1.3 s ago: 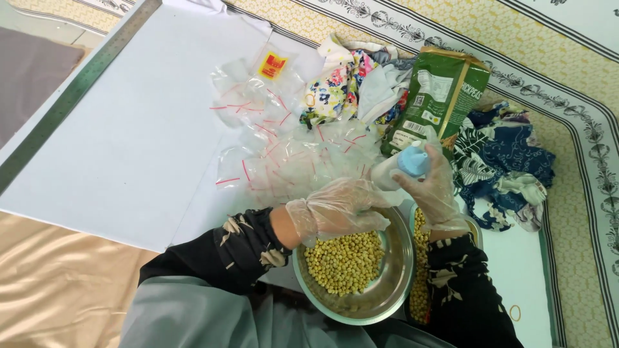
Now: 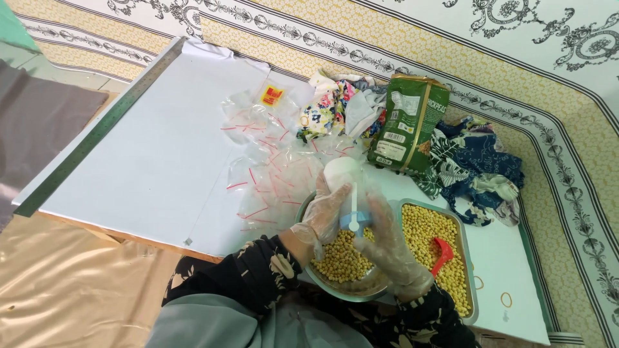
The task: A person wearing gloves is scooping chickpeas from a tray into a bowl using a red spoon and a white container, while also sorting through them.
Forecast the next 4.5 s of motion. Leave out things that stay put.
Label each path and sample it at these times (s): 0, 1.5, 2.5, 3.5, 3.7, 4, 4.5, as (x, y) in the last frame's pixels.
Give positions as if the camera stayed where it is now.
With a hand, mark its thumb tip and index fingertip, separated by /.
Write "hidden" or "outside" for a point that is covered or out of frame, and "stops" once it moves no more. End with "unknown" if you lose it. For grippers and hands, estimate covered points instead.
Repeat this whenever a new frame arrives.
white plastic squeeze bottle with blue cap: (348, 195) (376, 245) (392, 243) (385, 253) (376, 258) (385, 231) (392, 256)
left hand: (361, 182)/(342, 170) (357, 270)/(369, 215) (372, 267)/(386, 210) (357, 276)/(381, 216) (364, 274)/(365, 222) (357, 249)/(363, 214) (362, 273)/(370, 220)
right hand: (355, 243)/(367, 190) (353, 258)/(404, 206) (363, 251)/(415, 208) (359, 243)/(411, 197) (354, 240)/(408, 193) (349, 243)/(410, 207) (357, 261)/(404, 210)

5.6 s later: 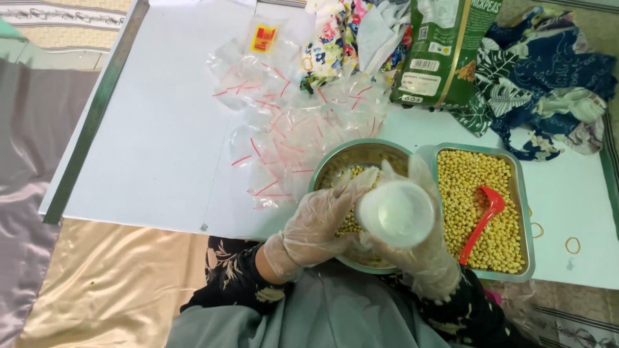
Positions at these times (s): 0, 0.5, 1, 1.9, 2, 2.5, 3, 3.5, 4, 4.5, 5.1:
white plastic squeeze bottle with blue cap: (394, 215) (419, 184) (382, 212) (376, 211) (371, 192) (417, 210) (377, 173) (415, 220) (400, 189) (398, 248) (423, 187)
left hand: (359, 240)/(365, 187) (372, 216)/(371, 150) (356, 243)/(361, 170) (357, 245)/(353, 174) (348, 242)/(345, 169) (352, 237)/(355, 171) (354, 233)/(347, 164) (384, 254)/(388, 171) (382, 215)/(387, 161) (391, 273)/(394, 194) (406, 198)/(416, 148)
right hand: (365, 248)/(422, 176) (371, 190)/(426, 137) (346, 237)/(411, 167) (346, 212)/(407, 150) (335, 211)/(393, 151) (384, 243)/(432, 181) (342, 193)/(393, 139) (368, 236)/(440, 175) (366, 215)/(410, 154) (370, 229)/(423, 168) (385, 208)/(460, 150)

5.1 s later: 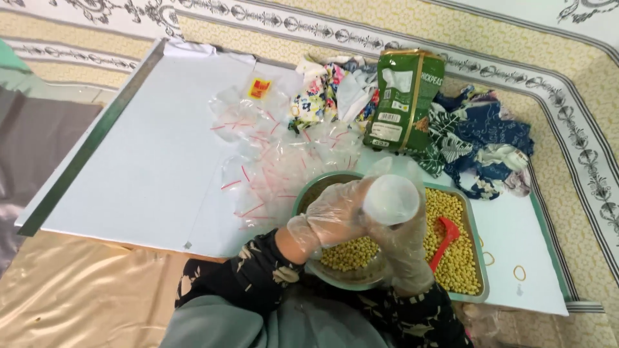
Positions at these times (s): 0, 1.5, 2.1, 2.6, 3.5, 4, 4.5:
white plastic squeeze bottle with blue cap: (390, 202) (350, 251) (356, 249) (385, 193) (380, 151) stops
heap of yellow chickpeas: (349, 251) (349, 251) (349, 251) (349, 251) (349, 251) (347, 235) (348, 241)
left hand: (378, 213)/(384, 172) (329, 242)/(348, 226) (350, 270)/(352, 206) (382, 217)/(383, 165) (351, 258)/(374, 201) (335, 269)/(336, 216) (340, 262)/(334, 232)
right hand: (361, 220)/(415, 172) (355, 266)/(337, 263) (366, 245)/(381, 193) (368, 216)/(387, 178) (379, 155)/(407, 124) (350, 266)/(336, 201) (359, 254)/(356, 230)

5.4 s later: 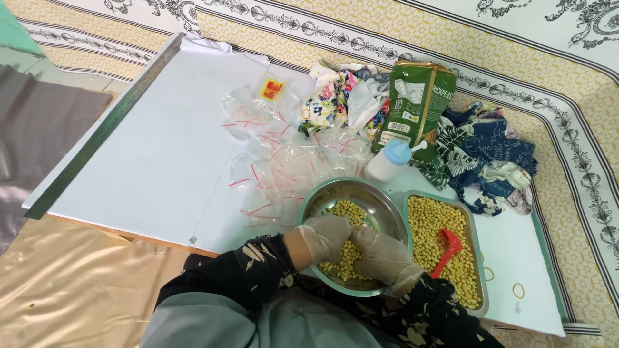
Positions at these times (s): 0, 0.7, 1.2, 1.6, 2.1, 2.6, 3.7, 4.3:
heap of yellow chickpeas: (348, 246) (347, 240) (349, 229) (346, 239) (347, 227) (342, 231) (348, 229) (347, 229)
left hand: (336, 262)/(343, 242) (344, 245)/(336, 221) (337, 269)/(332, 235) (340, 262)/(338, 239) (347, 250)/(346, 203) (348, 245)/(336, 225) (329, 271)/(326, 231) (347, 257)/(342, 239)
right hand: (360, 262)/(343, 232) (341, 253)/(343, 213) (361, 273)/(346, 226) (356, 266)/(346, 234) (341, 256)/(343, 201) (344, 242)/(341, 227) (350, 280)/(344, 226) (343, 254)/(344, 228)

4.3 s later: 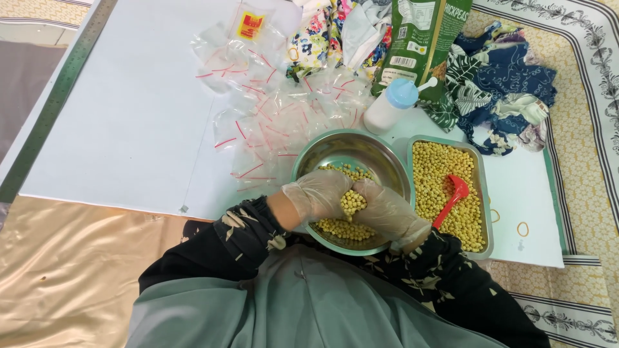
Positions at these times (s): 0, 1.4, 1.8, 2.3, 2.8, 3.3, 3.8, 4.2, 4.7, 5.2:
left hand: (350, 218)/(344, 198) (353, 206)/(330, 174) (336, 232)/(331, 196) (341, 206)/(345, 191) (322, 203)/(320, 188) (344, 208)/(350, 188) (334, 225)/(334, 196) (351, 207)/(350, 174) (343, 210)/(343, 161) (321, 230)/(323, 190)
right hand: (345, 216)/(345, 187) (336, 208)/(349, 180) (348, 229)/(337, 194) (340, 215)/(347, 184) (353, 240)/(349, 186) (339, 214)/(344, 182) (332, 232)/(342, 183) (348, 207)/(345, 180) (337, 211)/(346, 174) (359, 233)/(349, 190)

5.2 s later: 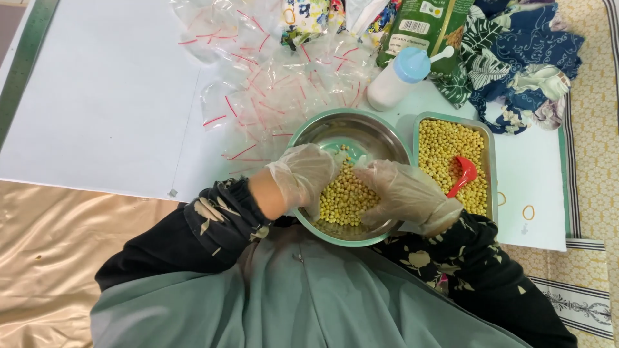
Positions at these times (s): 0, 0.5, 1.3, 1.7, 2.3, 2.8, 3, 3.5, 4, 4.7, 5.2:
heap of yellow chickpeas: (345, 194) (347, 193) (345, 187) (348, 191) (345, 174) (345, 185) (347, 189) (344, 192) (342, 198) (347, 199) (348, 181)
left hand: (321, 220)/(324, 177) (344, 199)/(340, 171) (332, 197)/(341, 177) (344, 203)/(352, 165) (342, 174)/(333, 147) (325, 190)/(335, 152) (342, 182)/(352, 161) (344, 187)/(335, 152) (333, 204)/(329, 179) (339, 199)/(354, 167) (320, 204)/(313, 197)
right hand: (362, 224)/(351, 177) (347, 201)/(343, 158) (344, 209)/(343, 164) (350, 209)/(343, 166) (349, 205)/(332, 185) (342, 203)/(342, 143) (336, 192)/(336, 144) (335, 195)/(350, 138) (337, 200)/(333, 179) (342, 209)/(339, 168) (341, 240)/(323, 235)

